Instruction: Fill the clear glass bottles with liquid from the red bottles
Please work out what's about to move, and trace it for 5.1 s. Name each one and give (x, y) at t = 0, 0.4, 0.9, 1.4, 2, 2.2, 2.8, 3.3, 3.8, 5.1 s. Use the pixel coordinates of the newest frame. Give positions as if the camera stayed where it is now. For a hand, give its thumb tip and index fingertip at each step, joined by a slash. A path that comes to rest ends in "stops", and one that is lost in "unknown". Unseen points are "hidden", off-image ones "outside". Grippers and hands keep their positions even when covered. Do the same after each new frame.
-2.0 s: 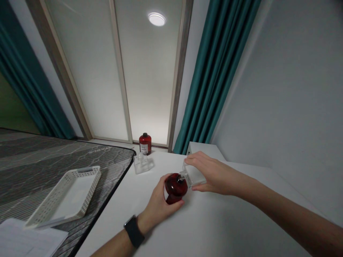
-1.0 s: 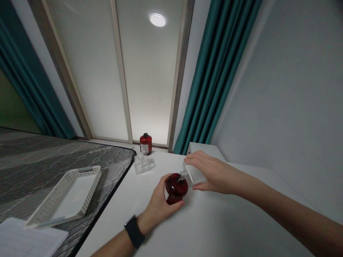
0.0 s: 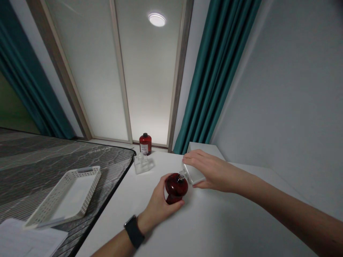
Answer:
right hand: (194, 188)/(180, 166) (195, 187)/(179, 165) (195, 186)/(179, 164) (194, 184)/(177, 163) (195, 184)/(179, 163) (195, 183)/(179, 163) (196, 181)/(178, 163) (198, 181)/(178, 164) (198, 179)/(179, 164) (193, 166)/(179, 166)

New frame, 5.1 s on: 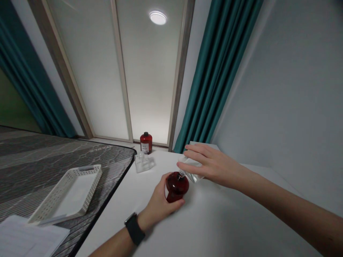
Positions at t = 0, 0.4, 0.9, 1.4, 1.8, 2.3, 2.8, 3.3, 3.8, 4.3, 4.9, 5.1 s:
red bottle with white label: (177, 186) (177, 187) (176, 187) (173, 184) (164, 180) (187, 201) (193, 197) (193, 196) (192, 187) stops
square clear glass bottle: (193, 168) (193, 169) (195, 169) (196, 175) (195, 175) (195, 175) (195, 175) (195, 175) (196, 173) (200, 169) (203, 162) (203, 162)
left hand: (181, 199)/(176, 175) (182, 199)/(176, 174) (182, 200)/(175, 174) (180, 196)/(172, 171) (170, 185)/(164, 165) (195, 218)/(189, 184) (197, 213)/(188, 182) (196, 209)/(190, 182) (197, 198)/(189, 174) (194, 190)/(193, 173) (192, 164)/(192, 155) (196, 162)/(194, 150)
right hand: (193, 165)/(179, 165) (194, 170)/(179, 164) (194, 182)/(186, 155) (191, 179)/(197, 168) (193, 178)/(199, 165) (202, 171)/(191, 163) (210, 173)/(198, 162) (205, 170)/(202, 163) (196, 180)/(199, 164) (199, 174)/(205, 160) (202, 171)/(209, 154) (201, 171)/(208, 153)

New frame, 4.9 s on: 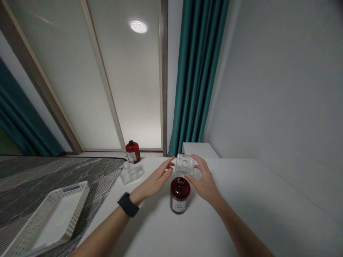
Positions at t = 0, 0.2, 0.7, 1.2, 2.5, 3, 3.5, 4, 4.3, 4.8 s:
square clear glass bottle: (185, 164) (184, 165) (178, 161) (176, 160) (179, 163) stops
left hand: (173, 168)/(175, 158) (176, 166)/(177, 153) (175, 164)/(174, 151) (172, 166)/(171, 151) (174, 174)/(175, 151) stops
right hand: (186, 173)/(191, 156) (185, 174)/(189, 155) (186, 185)/(181, 177) (188, 172)/(186, 162) (183, 173)/(181, 150) stops

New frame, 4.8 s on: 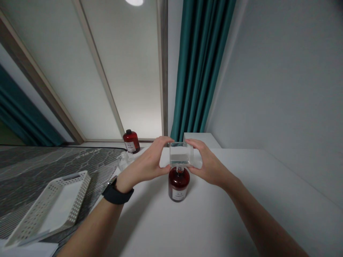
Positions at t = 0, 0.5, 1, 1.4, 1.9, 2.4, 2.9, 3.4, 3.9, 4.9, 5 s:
red bottle with white label: (179, 184) (179, 184) (179, 184) (179, 184) (179, 184) (179, 184) (177, 182) (176, 171) stops
square clear glass bottle: (181, 154) (181, 154) (181, 155) (181, 156) (181, 154) (179, 156) (168, 145) (166, 142) (171, 140) (175, 143) (175, 143)
left hand: (172, 164)/(177, 142) (172, 164)/(176, 143) (172, 163)/(177, 142) (172, 164)/(177, 144) (172, 165)/(178, 144) (172, 166)/(175, 146) (164, 153)/(163, 139) (162, 150)/(159, 136) (167, 150)/(164, 132) (168, 152)/(169, 131) (169, 153)/(170, 131)
right hand: (187, 165)/(185, 141) (188, 165)/(185, 142) (187, 165)/(185, 142) (187, 166)/(185, 143) (186, 166)/(184, 141) (193, 175)/(183, 160) (180, 187)/(172, 169) (176, 173)/(171, 160) (184, 144)/(183, 136) (181, 150)/(180, 132) (181, 151)/(180, 132)

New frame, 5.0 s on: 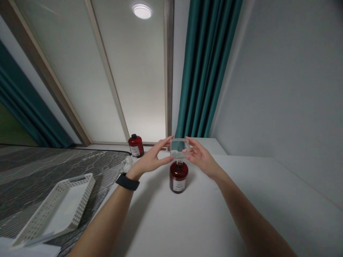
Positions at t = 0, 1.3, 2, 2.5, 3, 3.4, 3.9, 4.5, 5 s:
left hand: (173, 158)/(175, 136) (174, 162)/(176, 139) (174, 163)/(176, 141) (175, 163)/(177, 141) (175, 164)/(178, 141) (176, 164)/(179, 142) (176, 161)/(177, 138) stops
right hand: (185, 156)/(185, 138) (186, 161)/(186, 140) (186, 163)/(187, 141) (187, 164)/(188, 141) (187, 164)/(187, 142) (187, 164)/(187, 144) (187, 160)/(187, 139) (186, 156)/(186, 137) (187, 159)/(187, 139)

